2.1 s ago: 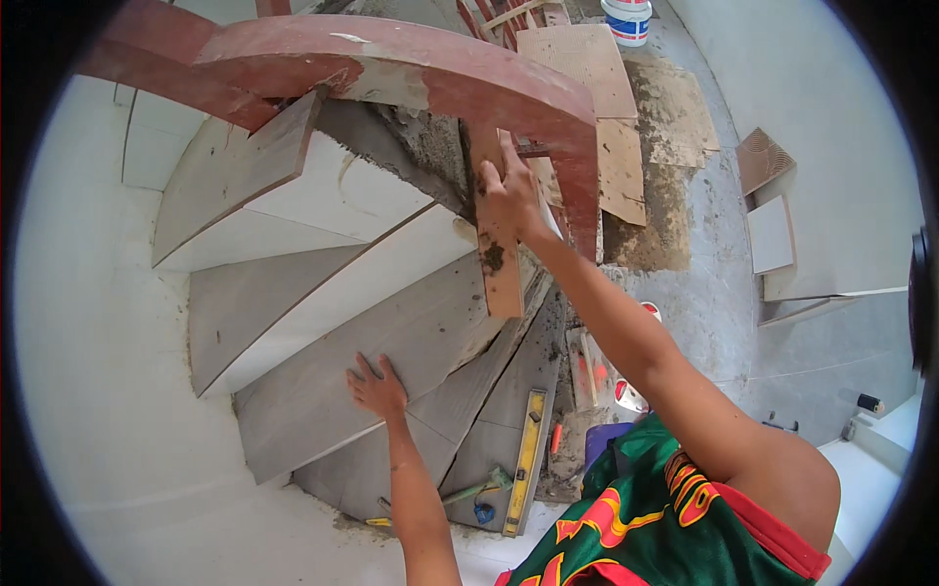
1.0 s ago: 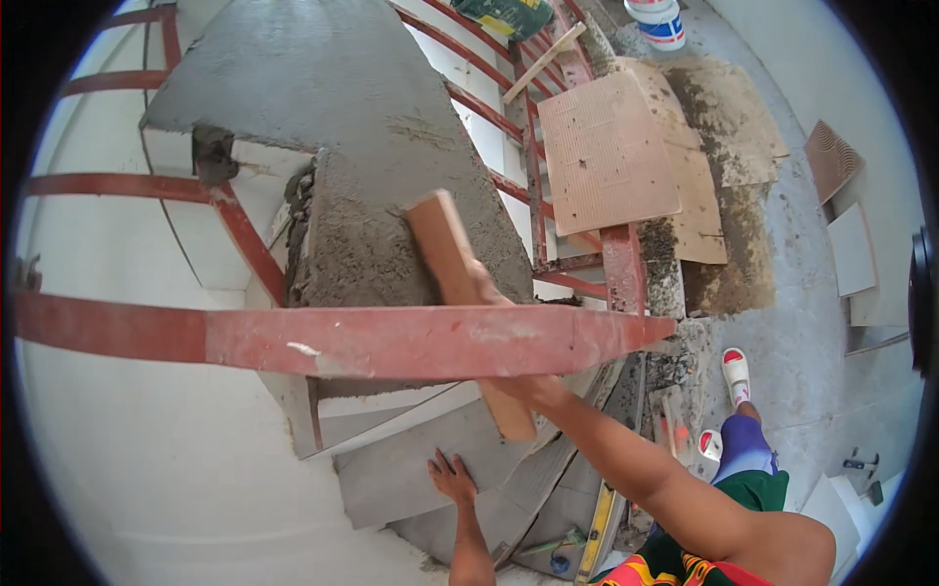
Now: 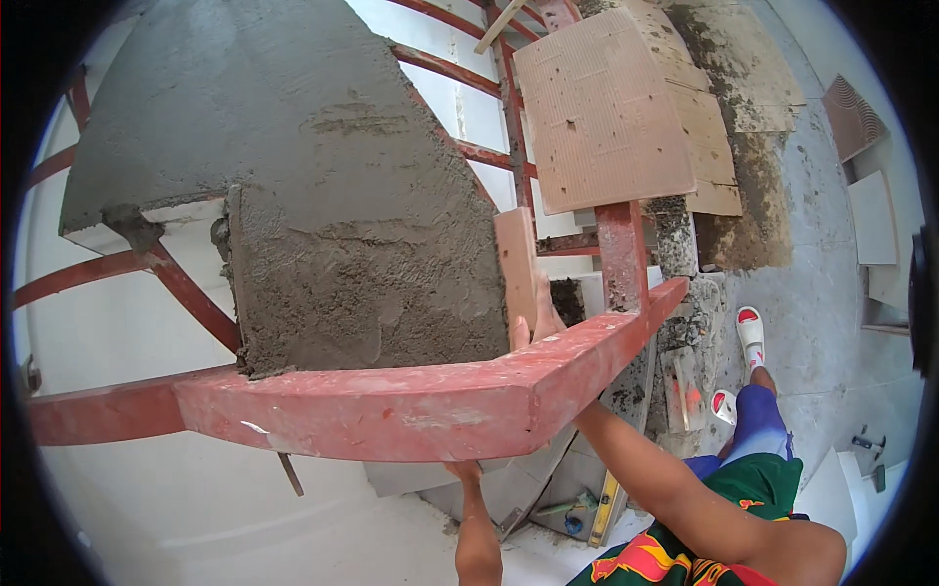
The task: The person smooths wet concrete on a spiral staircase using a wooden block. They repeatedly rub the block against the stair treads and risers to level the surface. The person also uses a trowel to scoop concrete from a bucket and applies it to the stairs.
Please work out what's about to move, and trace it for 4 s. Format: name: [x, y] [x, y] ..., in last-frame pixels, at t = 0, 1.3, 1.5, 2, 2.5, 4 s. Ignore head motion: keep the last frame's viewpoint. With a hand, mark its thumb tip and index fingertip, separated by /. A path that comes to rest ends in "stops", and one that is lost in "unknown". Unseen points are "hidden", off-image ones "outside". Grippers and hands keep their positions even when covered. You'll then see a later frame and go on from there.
wooden block: [522, 300] [524, 278] [500, 292] [503, 296] [380, 342] [455, 348]
right hand: [525, 321]/[548, 275] [524, 308]/[544, 254] [499, 341]/[514, 289] [504, 334]/[525, 280] [405, 389]/[408, 364] [453, 407]/[451, 360]

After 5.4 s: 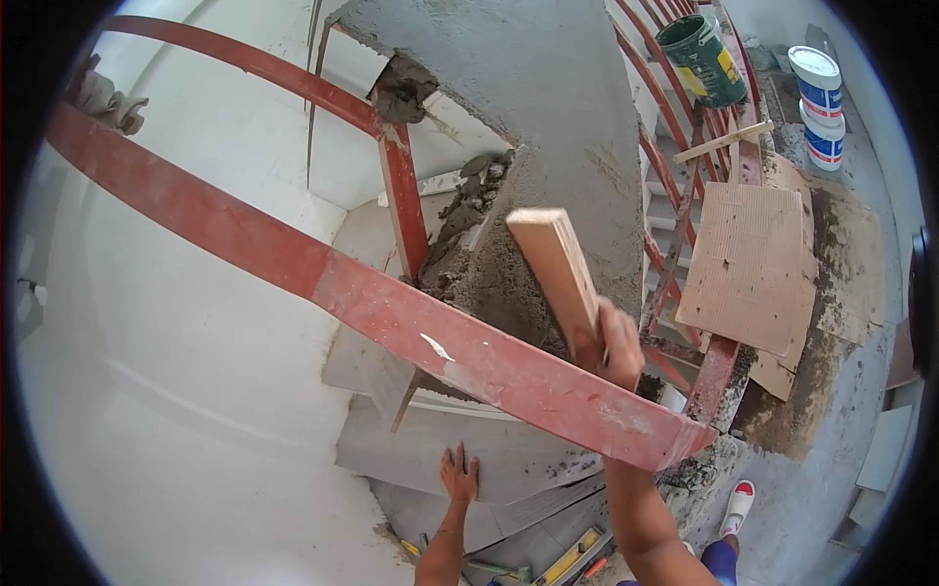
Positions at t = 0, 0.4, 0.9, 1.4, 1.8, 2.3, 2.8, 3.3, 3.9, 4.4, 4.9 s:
wooden block: [572, 308] [538, 326] [561, 296] [582, 237] [587, 237] [573, 335] [580, 310] [586, 407] [601, 413] [594, 419] [584, 413]
right hand: [582, 326]/[593, 302] [550, 343]/[566, 319] [563, 308]/[577, 288] [599, 245]/[606, 225] [605, 255]/[611, 223] [584, 345]/[593, 317] [586, 331]/[602, 306] [584, 415]/[594, 394] [605, 379]/[644, 341] [598, 384]/[633, 350] [580, 371]/[619, 328]

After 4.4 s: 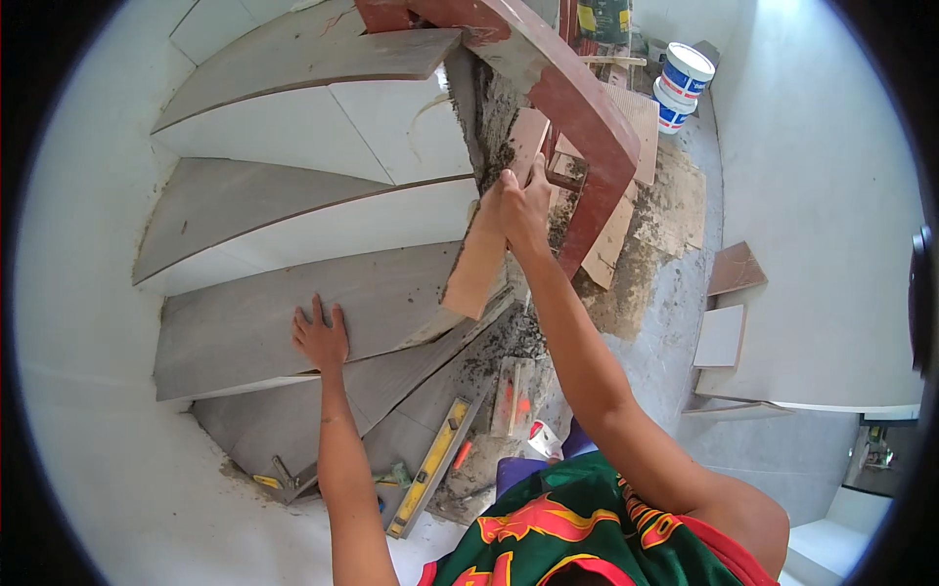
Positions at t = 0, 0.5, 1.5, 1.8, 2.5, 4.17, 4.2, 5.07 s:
wooden block: [496, 217] [496, 199] [501, 213] [476, 208] [463, 201] [507, 225] [505, 223] [510, 231]
right hand: [508, 173]/[534, 153] [503, 148]/[539, 119] [511, 181]/[538, 142] [479, 181]/[521, 137] [475, 150]/[520, 114] [513, 194]/[531, 176] [515, 198]/[529, 183] [501, 194]/[514, 185]

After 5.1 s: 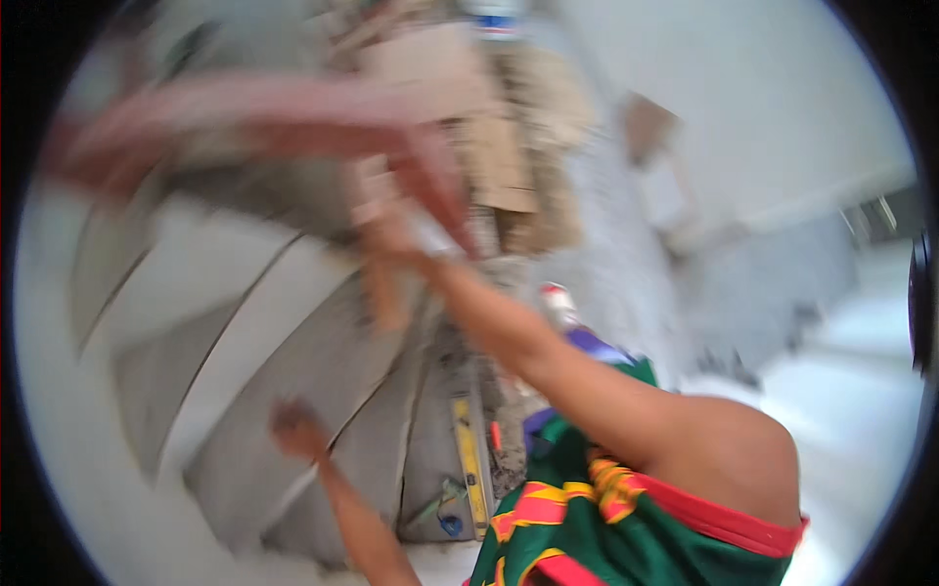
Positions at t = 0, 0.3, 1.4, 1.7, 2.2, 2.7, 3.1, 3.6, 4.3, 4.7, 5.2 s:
wooden block: [379, 246] [339, 274] [352, 259] [339, 266] [328, 262] [312, 274] [315, 279] [427, 311] [432, 310] [305, 386] [420, 325]
left hand: [293, 424]/[276, 420] [270, 421]/[254, 420] [287, 419]/[265, 419] [296, 419]/[277, 421] [296, 413]/[275, 414] [295, 414]/[275, 415] [295, 410]/[275, 412] [301, 401]/[280, 409] [373, 340]/[345, 321] [412, 445]/[392, 435] [469, 436]/[424, 436]
right hand: [346, 221]/[355, 202] [324, 212]/[329, 195] [333, 205]/[336, 192] [317, 210]/[322, 199] [306, 203]/[307, 189] [293, 226]/[291, 208] [299, 260]/[298, 235] [426, 319]/[427, 296] [437, 316]/[441, 298] [323, 396]/[290, 372] [403, 302]/[398, 262]

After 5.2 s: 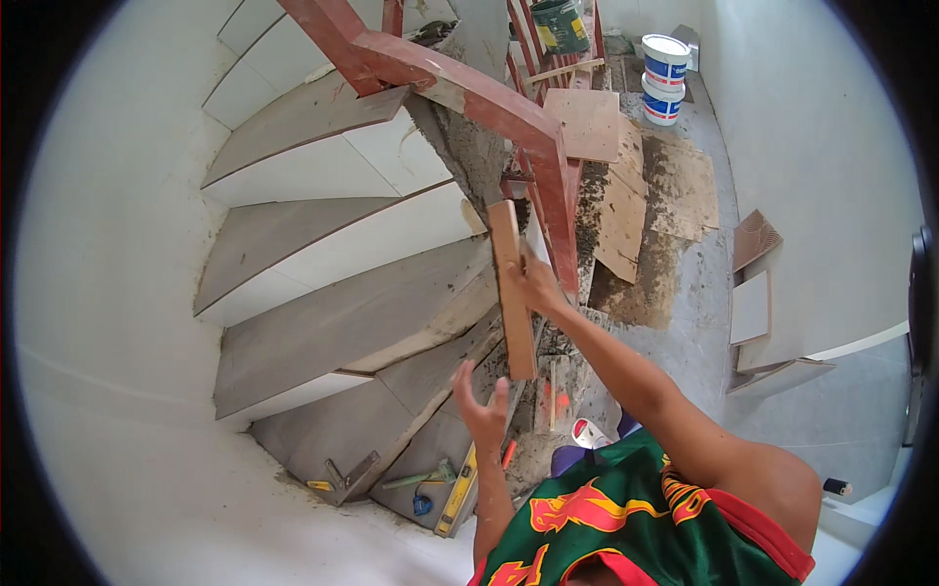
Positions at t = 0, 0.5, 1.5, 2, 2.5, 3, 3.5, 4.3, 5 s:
wooden block: [514, 290] [480, 216] [485, 221] [508, 303] [500, 319] [619, 255] [535, 108] [481, 128] [489, 141]
left hand: [502, 380]/[469, 364] [471, 261]/[476, 266] [468, 248]/[475, 267] [507, 371]/[505, 374] [455, 342]/[463, 301] [573, 273]/[564, 284] [496, 232]/[501, 241] [475, 225]/[477, 234] [465, 211]/[463, 222]
right hand: [512, 265]/[522, 239] [483, 167]/[489, 158] [497, 174]/[502, 173] [505, 288]/[507, 294] [538, 330]/[533, 311] [654, 246]/[642, 235] [546, 107]/[530, 104] [503, 119]/[487, 115] [504, 130]/[493, 126]

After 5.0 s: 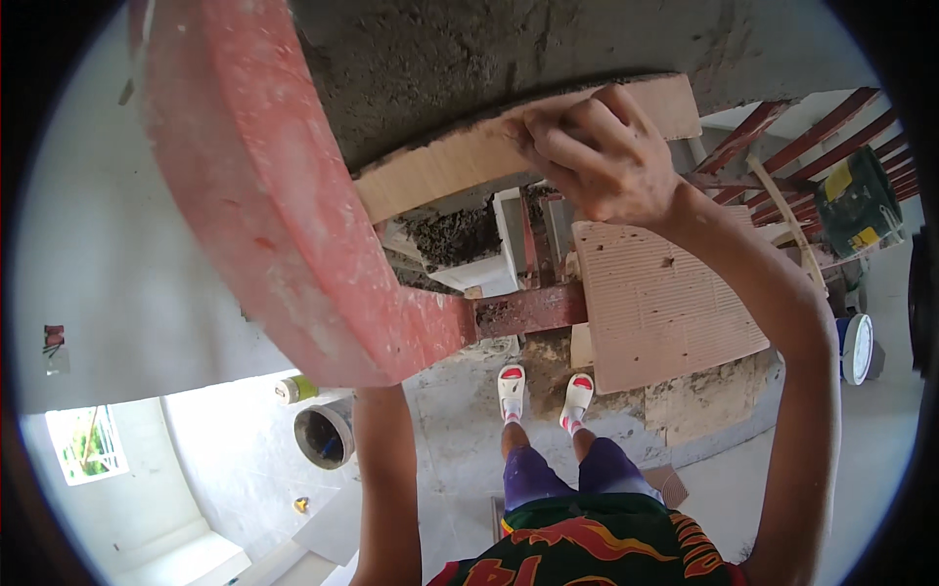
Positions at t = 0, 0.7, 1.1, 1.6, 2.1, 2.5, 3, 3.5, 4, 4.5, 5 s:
wooden block: [514, 144] [553, 179] [568, 180] [535, 170] [505, 108] [575, 171] [748, 259] [726, 499] [670, 494] [512, 475] [414, 285]
left hand: [336, 197]/[353, 194] [423, 220]/[429, 247] [447, 230]/[462, 218] [414, 225]/[435, 223] [336, 207]/[360, 196] [342, 307]/[331, 287] [464, 266]/[446, 225] [505, 263]/[513, 219] [500, 277]/[513, 236] [438, 295]/[445, 283] [359, 323]/[371, 305]
right hand: [557, 159]/[533, 136] [592, 186]/[585, 170] [596, 185]/[603, 177] [565, 170]/[577, 168] [527, 118]/[529, 116] [585, 187]/[594, 184] [808, 336]/[815, 310] [710, 545]/[716, 545] [659, 528]/[666, 529] [497, 496]/[519, 491] [420, 283]/[470, 281]

